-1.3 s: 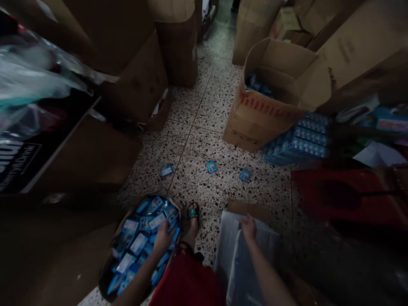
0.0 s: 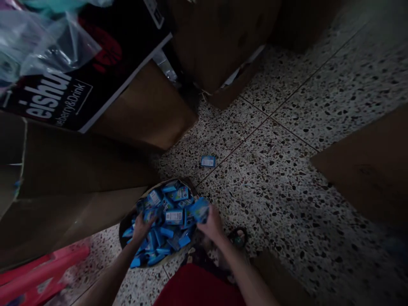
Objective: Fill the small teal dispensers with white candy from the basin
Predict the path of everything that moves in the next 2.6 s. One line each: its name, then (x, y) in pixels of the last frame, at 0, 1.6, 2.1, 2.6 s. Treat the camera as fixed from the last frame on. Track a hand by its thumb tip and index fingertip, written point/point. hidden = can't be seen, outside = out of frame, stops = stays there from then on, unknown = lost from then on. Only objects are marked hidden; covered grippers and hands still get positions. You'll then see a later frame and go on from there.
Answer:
shallow cardboard box of teal dispensers: (163, 223) (128, 237) (161, 223) (134, 252)
left hand: (153, 214)/(142, 209) (93, 287)/(89, 277) (124, 257)/(124, 253) (116, 279)/(123, 273)
right hand: (201, 221)/(208, 205) (193, 257)/(200, 250) unknown

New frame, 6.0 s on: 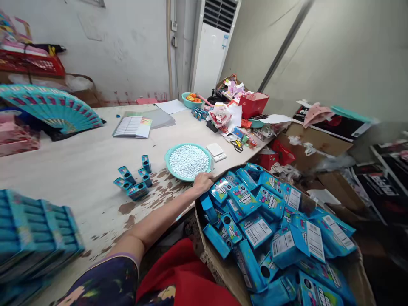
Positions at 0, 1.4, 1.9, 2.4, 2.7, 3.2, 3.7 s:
shallow cardboard box of teal dispensers: (274, 238) (180, 126) (157, 133) (105, 149) (24, 173) stops
left hand: (211, 183)/(215, 181) (150, 131)/(146, 132) (157, 219)/(157, 217) outside outside outside unknown

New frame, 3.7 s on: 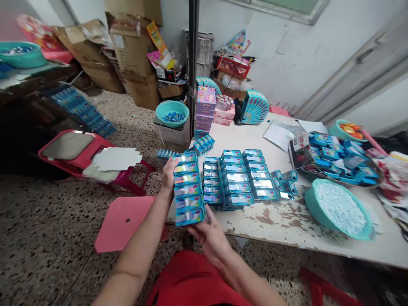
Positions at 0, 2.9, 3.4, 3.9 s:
full display tray of teal dispensers: (188, 188) (143, 168) (143, 168) hidden
bunch of teal dispensers: (285, 184) (285, 184) (275, 180) (246, 168)
left hand: (180, 161)/(182, 160) (283, 219)/(268, 200) (279, 194)/(261, 178) (249, 179)/(232, 168)

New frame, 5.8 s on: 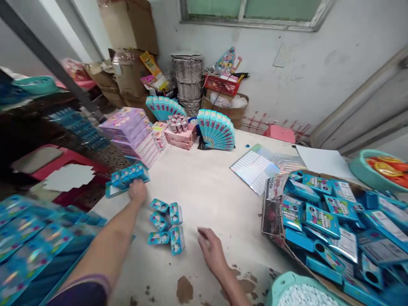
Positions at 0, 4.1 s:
partly filled display tray of teal dispensers: (127, 178) (130, 188)
left hand: (143, 184)/(144, 182) outside
right hand: (202, 240)/(197, 231) (46, 223)/(61, 212)

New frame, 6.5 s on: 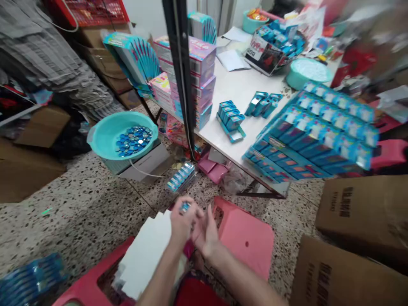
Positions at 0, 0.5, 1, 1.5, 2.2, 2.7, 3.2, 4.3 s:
handful of small blue caps: (186, 207) (354, 277) outside (369, 144) (321, 110) (310, 107) (300, 94) (290, 90)
left hand: (193, 205)/(191, 203) (364, 282)/(362, 276) outside (376, 139)/(368, 140) (312, 124)/(308, 121) (276, 99)/(272, 98) (272, 100)/(267, 100) (275, 100)/(268, 101)
right hand: (206, 209)/(191, 201) (348, 248)/(343, 255) outside/(404, 210) (353, 139)/(355, 140) (315, 107)/(317, 110) (303, 105)/(303, 108) (294, 90)/(295, 97) (286, 83)/(283, 93)

